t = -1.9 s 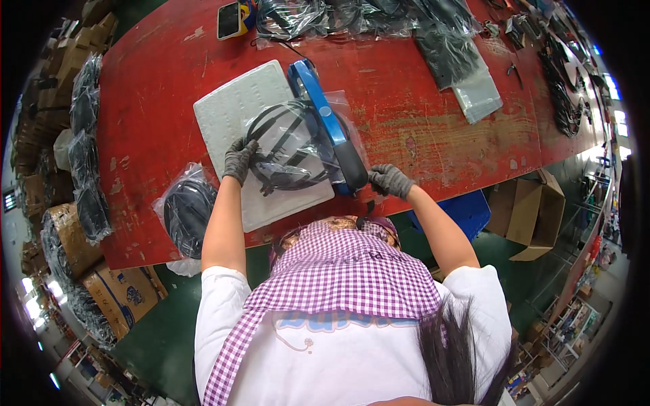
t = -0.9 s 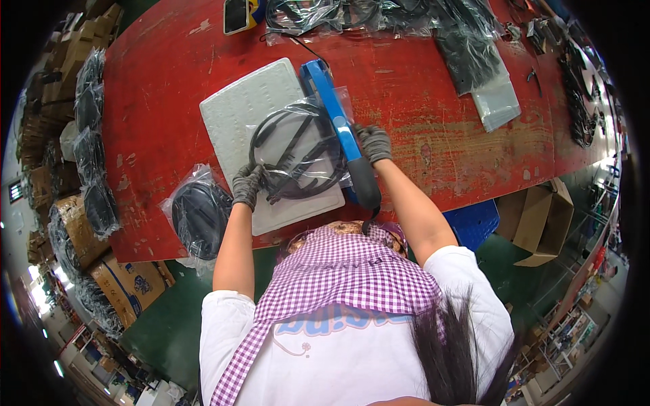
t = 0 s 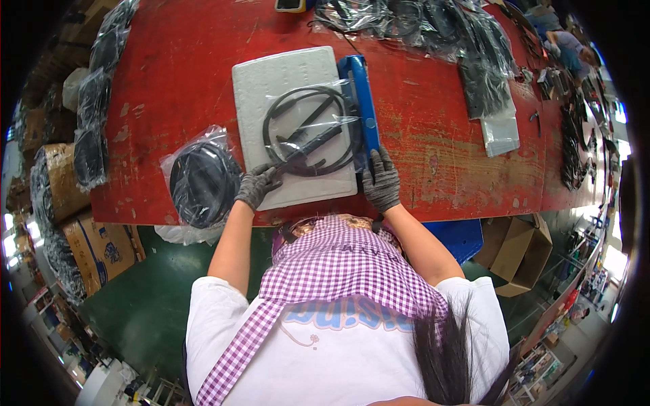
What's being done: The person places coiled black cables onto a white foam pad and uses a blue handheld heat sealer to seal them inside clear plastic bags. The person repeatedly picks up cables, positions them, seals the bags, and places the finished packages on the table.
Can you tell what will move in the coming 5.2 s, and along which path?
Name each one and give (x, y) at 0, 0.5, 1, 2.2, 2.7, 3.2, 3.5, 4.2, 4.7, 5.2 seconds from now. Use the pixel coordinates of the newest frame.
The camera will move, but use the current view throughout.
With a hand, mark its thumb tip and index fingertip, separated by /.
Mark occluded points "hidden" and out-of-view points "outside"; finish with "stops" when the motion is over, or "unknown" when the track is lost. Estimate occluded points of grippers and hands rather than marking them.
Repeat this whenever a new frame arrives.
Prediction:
bagged coiled black cable: (311, 131) (312, 130) (310, 131) (190, 192) (205, 186) (200, 186) (163, 193) (101, 217) stops
stack of bagged black cables: (203, 183) (203, 183) (203, 183) (203, 183) (209, 190) (204, 189) (168, 194) (105, 217) (98, 215) (99, 216)
left hand: (270, 170)/(274, 164) (293, 159)/(292, 154) (288, 158)/(288, 149) (222, 229)/(222, 221) (221, 224)/(235, 223) (224, 229)/(224, 221) (180, 229)/(182, 222) (108, 240)/(111, 232) (96, 244)/(104, 230) (177, 230)/(179, 232)
right hand: (369, 172)/(375, 153) (373, 169)/(377, 149) (371, 167)/(376, 148) (227, 172)/(228, 170) (238, 161)/(243, 162) (233, 168)/(233, 171) (189, 172)/(191, 178) (112, 203)/(114, 207) (107, 203)/(112, 205) (174, 180)/(177, 183)

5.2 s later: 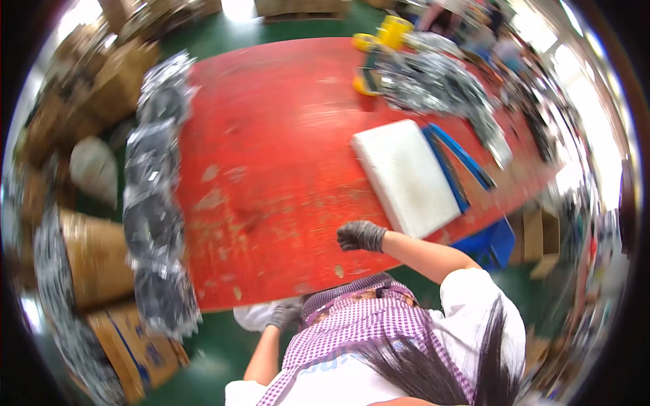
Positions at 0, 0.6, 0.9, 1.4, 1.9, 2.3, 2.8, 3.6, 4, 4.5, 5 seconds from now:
bagged coiled black cable: (408, 89) (408, 89) (408, 89) (408, 89) (414, 85) (461, 82) (503, 194) (444, 180) (443, 173) (436, 173) (434, 173)
left hand: (294, 302)/(294, 305) (410, 228)/(406, 213) (412, 245)/(403, 233) (427, 225)/(407, 213) (426, 221)/(406, 209) (425, 197)/(418, 197) (441, 204)/(448, 204) (407, 197)/(405, 194) (400, 196)/(397, 192) (405, 193)/(403, 190) (409, 196)/(402, 194)
right hand: (341, 229)/(340, 233) (498, 158)/(494, 158) (454, 140)/(450, 143) (399, 117)/(395, 110) (401, 118)/(398, 112) (438, 104)/(433, 100) (507, 160)/(502, 162) (453, 176)/(452, 180) (459, 188)/(457, 192) (458, 197)/(459, 182) (459, 196)/(458, 183)

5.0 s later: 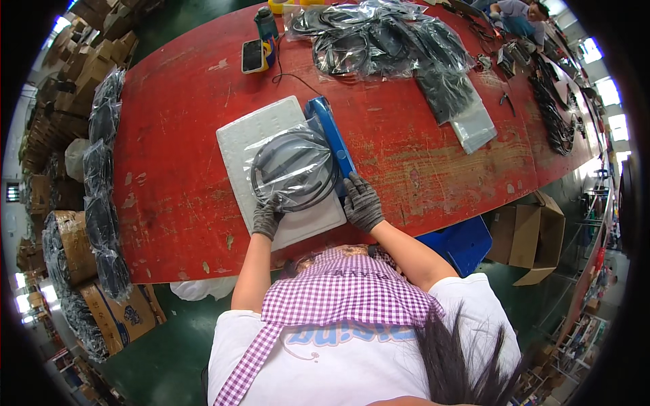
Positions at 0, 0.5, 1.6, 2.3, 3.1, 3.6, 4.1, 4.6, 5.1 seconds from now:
bagged coiled black cable: (294, 171) (292, 173) (207, 204) (209, 207) (218, 209) stops
bagged coiled black cable: (343, 53) (343, 53) (341, 56) (347, 37) (306, 238) (318, 182) (313, 177) (317, 177) (305, 177)
left hand: (276, 196)/(274, 192) (273, 195)/(275, 194) (211, 238)/(217, 235) (234, 220)/(236, 225) (259, 231)/(265, 225) (284, 187)/(292, 192) (275, 189)/(283, 191) (275, 190)/(282, 192) (279, 197)/(277, 192)
right hand: (350, 199)/(349, 181) (350, 200)/(349, 181) (366, 76)/(378, 76) (334, 13)/(338, 17) (367, 218)/(368, 227) (370, 134)/(371, 137) (365, 190)/(365, 198) (364, 157)/(366, 163) (338, 144)/(346, 153)

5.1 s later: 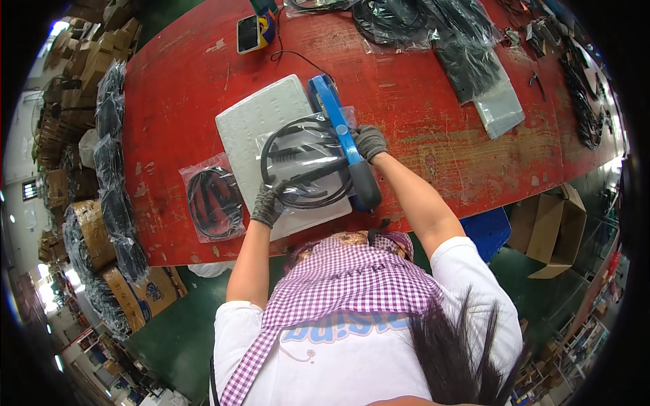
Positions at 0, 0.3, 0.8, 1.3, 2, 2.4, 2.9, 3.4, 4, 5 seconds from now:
blue heat sealer: (344, 140) (344, 140) (344, 140) (337, 132) (339, 133) (342, 131) (337, 131) (340, 127) (346, 133) (346, 133)
bagged coiled black cable: (307, 162) (307, 160) (303, 162) (294, 160) (294, 159) (299, 163) (299, 163) (298, 161) (293, 157) (236, 193)
left hand: (281, 183)/(280, 177) (281, 186)/(276, 179) (275, 187)/(271, 180) (270, 196)/(272, 183) (257, 179)/(256, 172) (222, 161)/(212, 152) (248, 192)/(242, 184) (310, 192)/(313, 190) (300, 176)/(301, 179) (208, 199)/(207, 198)
right hand: (343, 125)/(353, 134) (344, 112)/(352, 118) (352, 101)/(362, 95) (351, 190)/(354, 168) (345, 183)/(345, 165) (348, 184)/(346, 166) (346, 186)/(346, 167) (349, 183)/(348, 164) (410, 170)/(413, 158) (395, 242)/(403, 236)

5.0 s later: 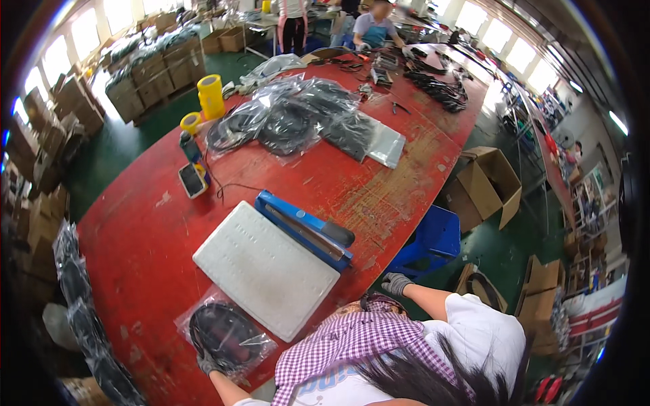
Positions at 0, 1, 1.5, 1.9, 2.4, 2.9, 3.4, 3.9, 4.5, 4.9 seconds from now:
bagged coiled black cable: (327, 99) (327, 99) (327, 99) (327, 99) (322, 103) (319, 107) (320, 106) (328, 129) (346, 211) (353, 221)
left hand: (203, 349)/(201, 350) (317, 203)/(307, 193) (315, 219)/(299, 211) (317, 205)/(302, 205) (320, 203)/(306, 202) (321, 202)/(307, 201) (319, 204)/(306, 203) (314, 206)/(302, 207) (286, 199)/(276, 197) (284, 182)/(274, 178)
right hand: (382, 286)/(384, 280) (387, 225)/(385, 225) (379, 163)/(380, 166) (352, 116)/(350, 119) (333, 118)/(334, 121) (337, 114)/(340, 121) (325, 115)/(323, 115) (324, 111)/(325, 121) (391, 210)/(390, 217) (343, 103)/(345, 103)

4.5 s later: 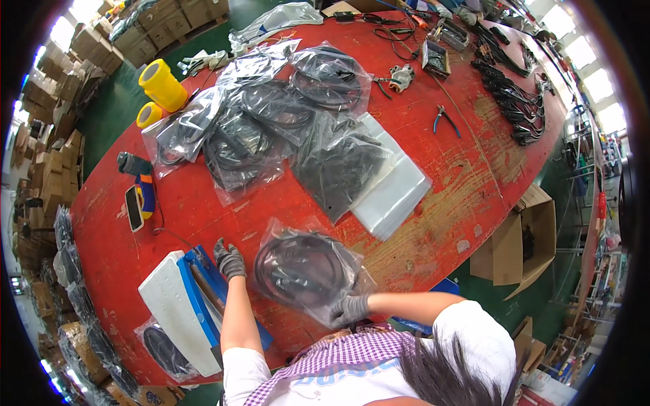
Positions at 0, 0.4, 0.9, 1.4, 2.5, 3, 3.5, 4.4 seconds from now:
bagged coiled black cable: (329, 78) (329, 78) (323, 76) (331, 82) (306, 82) (240, 234) (288, 270) (267, 262)
left hand: (230, 246)/(220, 241) (235, 220)/(222, 214) (234, 223)/(221, 216) (232, 223)/(220, 217) (235, 221)/(222, 216) (187, 207)/(188, 203) (199, 326)/(201, 317) (197, 392)/(196, 386)
right hand: (332, 326)/(334, 324) (353, 103)/(359, 101) (312, 74)/(326, 74) (357, 106)/(366, 115) (309, 39)/(320, 49) (268, 233)/(276, 238) (336, 267)/(342, 263) (297, 266)/(313, 258)

